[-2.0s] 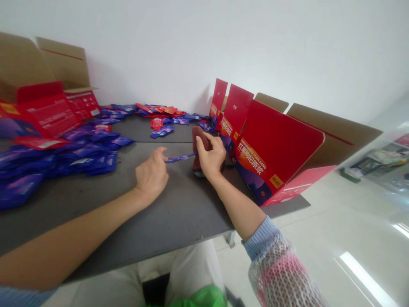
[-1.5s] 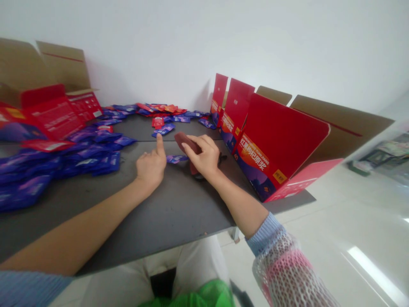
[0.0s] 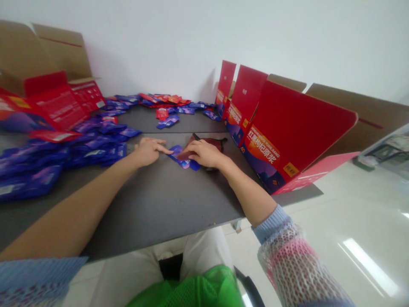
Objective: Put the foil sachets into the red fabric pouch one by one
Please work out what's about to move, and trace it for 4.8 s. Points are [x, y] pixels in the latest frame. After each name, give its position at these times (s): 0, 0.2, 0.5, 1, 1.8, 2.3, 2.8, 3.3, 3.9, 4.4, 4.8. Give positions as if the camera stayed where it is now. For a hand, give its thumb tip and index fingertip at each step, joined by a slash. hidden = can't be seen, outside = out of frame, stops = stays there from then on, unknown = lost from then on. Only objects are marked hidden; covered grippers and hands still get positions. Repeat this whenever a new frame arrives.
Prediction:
dark red cloth with black trim: [201, 151] [203, 154] [209, 168] [197, 154] [208, 144] [198, 155] [198, 155] [198, 155] [196, 159] [202, 161] [204, 153]
blue foil sachet: [180, 158] [180, 159] [182, 158] [181, 146] [190, 154] [180, 157] [193, 165] [198, 170] [198, 171] [198, 171] [196, 164]
right hand: [191, 158]/[182, 155] [203, 161]/[191, 165] [201, 177]/[190, 176] [186, 157]/[185, 145] [202, 135]/[203, 126] [186, 155]/[191, 146] [189, 152]/[185, 145] [190, 163]/[181, 161] [184, 170]/[178, 156] [191, 162]/[189, 158] [193, 148]/[192, 141]

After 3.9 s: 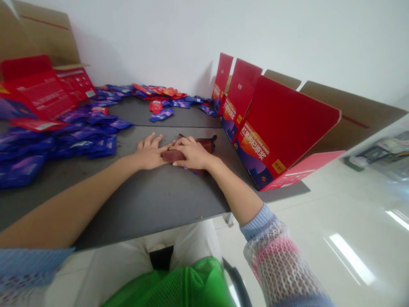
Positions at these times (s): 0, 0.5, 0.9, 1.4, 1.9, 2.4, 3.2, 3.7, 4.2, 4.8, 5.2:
dark red cloth with black trim: [189, 153] [194, 155] [196, 147] [190, 158] [204, 134] [233, 114] [206, 137] [205, 142] [200, 144] stops
blue foil sachet: [190, 165] [190, 165] [188, 158] [190, 170] [189, 160] [191, 144] [184, 161] hidden hidden hidden hidden
blue foil sachet: [162, 115] [162, 115] [162, 115] [162, 115] [162, 115] [162, 115] [162, 115] [162, 115] [162, 115] [162, 115] [172, 114]
left hand: [175, 157]/[173, 142] [177, 156]/[174, 145] [177, 155]/[175, 143] [173, 157]/[169, 147] [177, 159]/[181, 141] [177, 149]/[180, 148] [185, 165]/[185, 171] unknown
right hand: [176, 164]/[170, 150] [183, 156]/[181, 152] [185, 141]/[185, 135] [175, 158]/[177, 156] [197, 120]/[199, 117] [237, 106]/[234, 98] [201, 129]/[205, 130] [202, 128]/[205, 132] [196, 133]/[200, 134] [184, 149]/[184, 143] [183, 149]/[184, 144]

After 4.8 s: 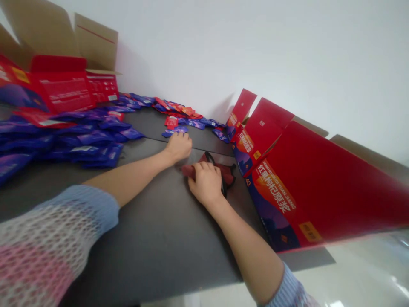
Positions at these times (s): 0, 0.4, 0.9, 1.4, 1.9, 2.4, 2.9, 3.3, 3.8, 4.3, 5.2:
dark red cloth with black trim: [211, 174] [210, 171] [211, 175] [182, 186] [172, 183] [201, 169] [173, 188] [199, 171] [183, 183] [199, 169] [191, 175]
blue foil sachet: [174, 131] [184, 133] [182, 153] [160, 186] [167, 183] [174, 179] [171, 181] [170, 182] [160, 187] [170, 179] [168, 180]
left hand: [190, 145]/[189, 140] [189, 137]/[186, 129] [184, 148]/[189, 145] [170, 162]/[172, 156] [161, 174]/[168, 161] [165, 178]/[169, 165] [158, 187]/[167, 173] [162, 178]/[167, 165] [162, 176]/[167, 166] stops
right hand: [190, 176]/[192, 169] [190, 176]/[191, 169] [194, 169]/[196, 164] [186, 172]/[188, 160] [163, 181]/[172, 165] [200, 159]/[204, 159] [154, 200]/[152, 178] [191, 171]/[187, 158] [187, 183]/[174, 167] [197, 172]/[188, 162] [189, 172]/[190, 171]

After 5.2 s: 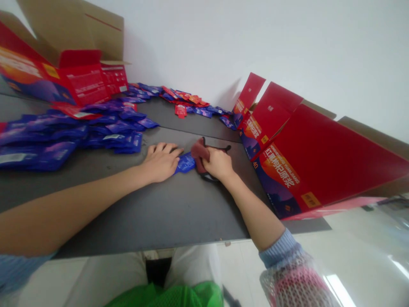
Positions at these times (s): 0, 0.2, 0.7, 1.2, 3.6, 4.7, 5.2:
dark red cloth with black trim: [204, 159] [216, 154] [193, 160] [220, 153] [177, 176] [180, 173] [183, 169]
blue foil sachet: [185, 163] [190, 160] [174, 171] [189, 160] hidden hidden hidden
left hand: [179, 157]/[183, 150] [179, 157]/[183, 150] [179, 161]/[182, 151] [184, 163]/[182, 151] [156, 194]/[171, 166] unknown
right hand: [203, 156]/[203, 155] [214, 152]/[213, 149] [198, 164]/[189, 153] [214, 158]/[217, 149] [181, 183]/[172, 179] [179, 186]/[170, 172] [184, 178]/[178, 169]

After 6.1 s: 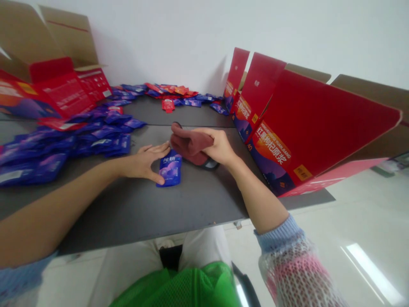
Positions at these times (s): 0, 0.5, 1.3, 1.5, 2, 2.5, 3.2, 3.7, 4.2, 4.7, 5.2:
dark red cloth with black trim: [192, 145] [174, 164] [171, 170] [176, 163] [203, 147] [173, 168] [194, 199] [205, 147] [170, 166] [199, 148] [200, 145]
blue foil sachet: [169, 170] [169, 181] [170, 182] [171, 182] [173, 169] [172, 169] [171, 169] [173, 173] [175, 186] [178, 170] [172, 157]
left hand: [166, 182]/[174, 149] [165, 185]/[176, 156] [163, 179]/[169, 153] [164, 180]/[170, 156] [165, 178]/[169, 151] [159, 182]/[166, 155] [161, 182]/[170, 156] [165, 184]/[173, 155] [166, 177]/[172, 155] [171, 173]/[166, 142] [180, 171]/[176, 154]
right hand: [194, 146]/[185, 136] [178, 170]/[169, 161] [177, 180]/[162, 169] [179, 173]/[170, 159] [195, 147]/[196, 141] [177, 185]/[157, 169] [203, 203]/[187, 207] [212, 147]/[196, 136] [176, 179]/[158, 171] [191, 152]/[191, 145] [189, 145]/[195, 128]

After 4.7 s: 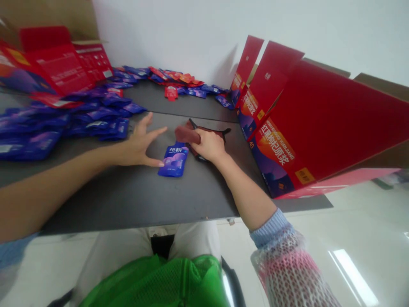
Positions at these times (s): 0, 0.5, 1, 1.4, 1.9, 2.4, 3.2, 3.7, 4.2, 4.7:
dark red cloth with black trim: [198, 140] [200, 136] [187, 143] [214, 142] [206, 135] [211, 145] [214, 158] [198, 165] [216, 151] [201, 151]
blue foil sachet: [174, 160] [169, 147] [165, 134] [169, 141] [174, 148] [173, 148] [170, 149] [173, 145] [171, 149] hidden
left hand: [166, 162]/[164, 130] [176, 162]/[173, 144] [159, 142]/[165, 138] [162, 142]/[167, 138] [171, 145]/[173, 143] stops
right hand: [190, 143]/[191, 136] [188, 135]/[196, 118] [160, 152]/[157, 135] [187, 140]/[184, 140] [183, 134]/[180, 121] [182, 139]/[180, 138] [181, 148]/[180, 145] [162, 165]/[153, 163] [188, 140]/[188, 139] [167, 160]/[157, 158]

